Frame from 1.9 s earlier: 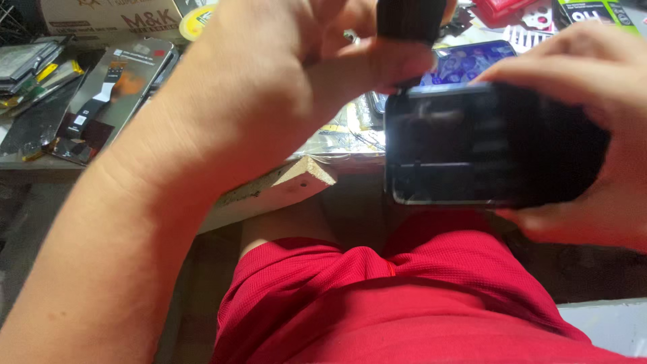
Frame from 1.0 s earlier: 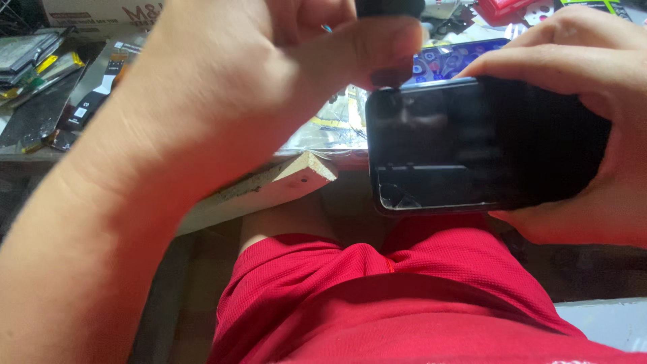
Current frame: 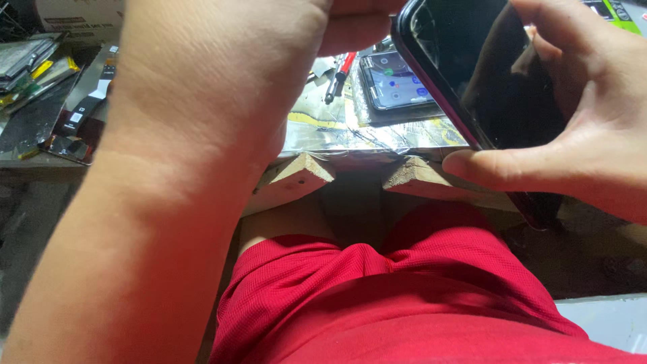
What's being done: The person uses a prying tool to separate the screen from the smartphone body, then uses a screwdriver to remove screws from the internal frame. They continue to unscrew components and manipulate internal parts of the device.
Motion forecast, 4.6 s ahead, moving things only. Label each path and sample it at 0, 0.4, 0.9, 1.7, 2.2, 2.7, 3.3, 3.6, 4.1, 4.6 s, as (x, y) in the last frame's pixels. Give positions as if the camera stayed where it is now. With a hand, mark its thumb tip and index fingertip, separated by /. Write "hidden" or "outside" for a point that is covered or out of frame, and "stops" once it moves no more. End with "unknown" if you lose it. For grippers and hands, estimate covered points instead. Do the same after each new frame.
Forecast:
black smartphone body: (490, 101) (498, 102) (506, 111) (471, 118) (472, 137) (453, 135) (435, 116) (418, 99) (417, 85) (415, 92)
phone screen panel: (495, 96) (503, 97) (511, 106) (471, 118) (472, 135) (453, 133) (435, 114) (418, 96) (417, 83) (415, 90)
black and orange prying tool: hidden hidden hidden (366, 4) (375, 23) (336, 19) (273, 6) outside outside (266, 3)
smartphone with lit blue screen: (414, 79) (414, 79) (414, 79) (414, 79) (414, 79) (414, 79) (414, 79) (414, 79) (490, 65) (488, 58)
left hand: outside outside (340, 31)/outside (394, 24)/outside (410, 62)/outside (383, 46)/(363, 21) (341, 41)/(338, 30) (327, 33)/(325, 24) (326, 21)/(326, 13) (328, 29)/(326, 20)
right hand: (443, 170)/(450, 10) (453, 171)/(469, 12) (452, 171)/(481, 11) (444, 183)/(482, 57) (443, 195)/(484, 83) (426, 195)/(462, 90) (460, 37)/(413, 50) (486, 91)/(447, 39) (502, 109)/(466, 41) (495, 105)/(490, 31)

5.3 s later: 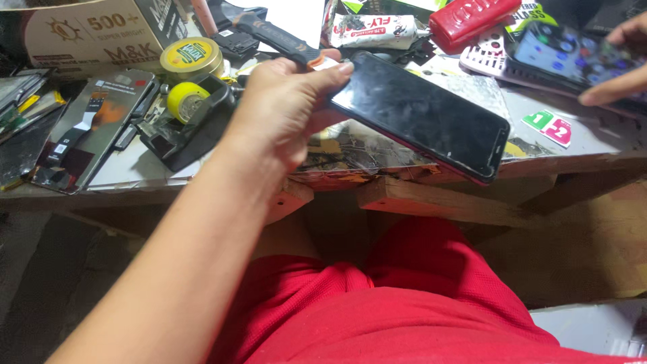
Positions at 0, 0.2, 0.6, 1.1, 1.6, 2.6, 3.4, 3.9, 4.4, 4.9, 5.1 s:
black smartphone body: (420, 117) (437, 123) (445, 119) (422, 96) (418, 102) (418, 105) (426, 73) (432, 45) (437, 31) (438, 29) (446, 30)
phone screen panel: (420, 115) (437, 121) (445, 117) (422, 96) (418, 102) (418, 105) (426, 73) (432, 45) (437, 31) (438, 29) (446, 30)
black and orange prying tool: (283, 42) (308, 48) (323, 55) (317, 64) (332, 59) (332, 54) hidden hidden hidden outside outside
smartphone with lit blue screen: (581, 64) (593, 68) (599, 69) stops
left hand: (347, 68)/(339, 61) (375, 75)/(365, 64) (387, 80)/(377, 64) (359, 46)/(367, 67) (368, 55)/(366, 62) (364, 41)/(369, 50) (367, 21)/(377, 38) outside/(395, 9) outside outside outside
right hand: (591, 104)/(602, 73) (601, 106)/(605, 79) (546, 109)/(556, 57) (400, 135)/(410, 60) (397, 140)/(405, 70) (393, 143)/(403, 71) unknown

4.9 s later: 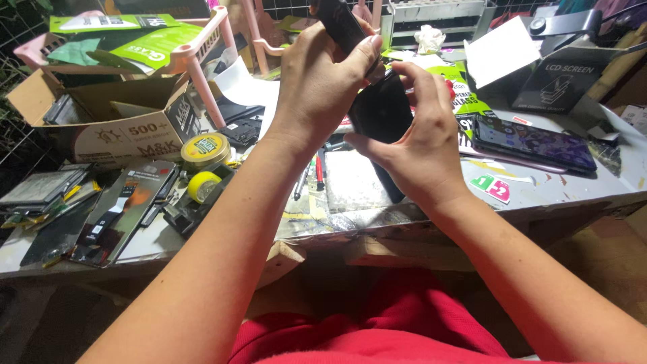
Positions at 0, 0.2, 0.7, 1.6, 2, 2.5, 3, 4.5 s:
black smartphone body: (384, 121) (391, 121) (398, 121) (403, 127) (410, 126) (409, 128) (410, 127) (433, 112)
phone screen panel: (384, 121) (391, 121) (398, 121) (405, 127) (412, 126) (411, 127) (412, 127) (436, 114)
black and orange prying tool: (344, 28) (336, 34) (334, 44) (342, 48) (338, 50) (343, 94) (351, 82) (367, 126)
left hand: (375, 39)/(368, 36) (368, 46)/(361, 42) (363, 45)/(362, 51) (364, 48)/(372, 59) (338, 34)/(350, 45) (377, 83)/(372, 76) (387, 81)/(386, 76) (393, 127)/(398, 118)
right hand: (347, 140)/(394, 67) (354, 134)/(400, 64) (358, 129)/(415, 56) (373, 126)/(390, 73) (387, 116)/(403, 61) (399, 113)/(413, 60) (399, 116)/(413, 66) (458, 67)/(467, 57)

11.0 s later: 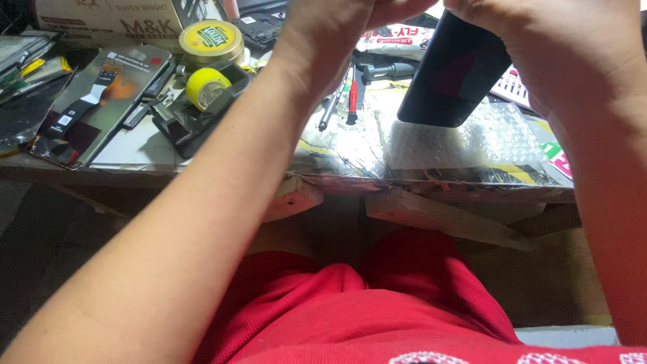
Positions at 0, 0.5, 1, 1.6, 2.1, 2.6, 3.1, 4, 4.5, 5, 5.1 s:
black smartphone body: (455, 61) (456, 64) (457, 68) (455, 53) (444, 53) (449, 50) (446, 47) (458, 81) (469, 124) (463, 141) (463, 141)
phone screen panel: (455, 61) (457, 64) (460, 68) (476, 60) (473, 56) (479, 52) (483, 57) (511, 69) (575, 85) (598, 98) (599, 97)
black and orange prying tool: hidden hidden hidden (425, 15) (421, 22) (314, 119) (298, 84) stops

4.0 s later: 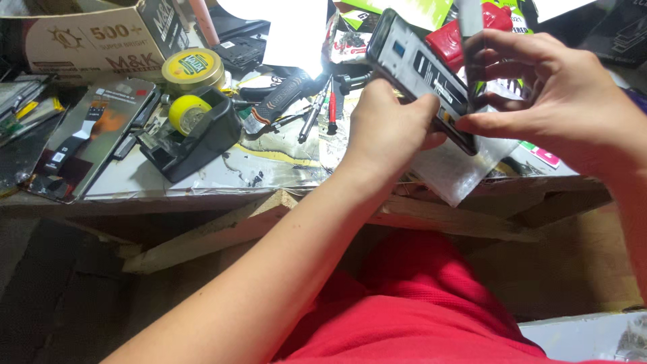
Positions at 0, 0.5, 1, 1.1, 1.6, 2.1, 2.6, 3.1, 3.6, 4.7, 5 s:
black smartphone body: (423, 79) (440, 118) (437, 135) (437, 135) (437, 138) (437, 138) (444, 134) (435, 131) (437, 134) (431, 135) (431, 133)
phone screen panel: (472, 61) (537, 69) (560, 78) (560, 78) (546, 84) (545, 84) (560, 82) (569, 85) (591, 66) hidden hidden
left hand: (434, 96)/(432, 94) (446, 131)/(445, 126) (423, 162)/(425, 170) (428, 153)/(421, 155) (439, 143)/(440, 146) (449, 156)/(441, 148) (439, 122)/(438, 115) (441, 163)/(438, 130) (442, 165)/(438, 134) stops
right hand: (470, 122)/(475, 36) (513, 147)/(512, 55) (530, 145)/(531, 55) (528, 145)/(531, 54) (522, 145)/(522, 57) (523, 152)/(517, 59) (527, 138)/(529, 47) (532, 133)/(553, 40) (590, 74)/(565, 34) unknown

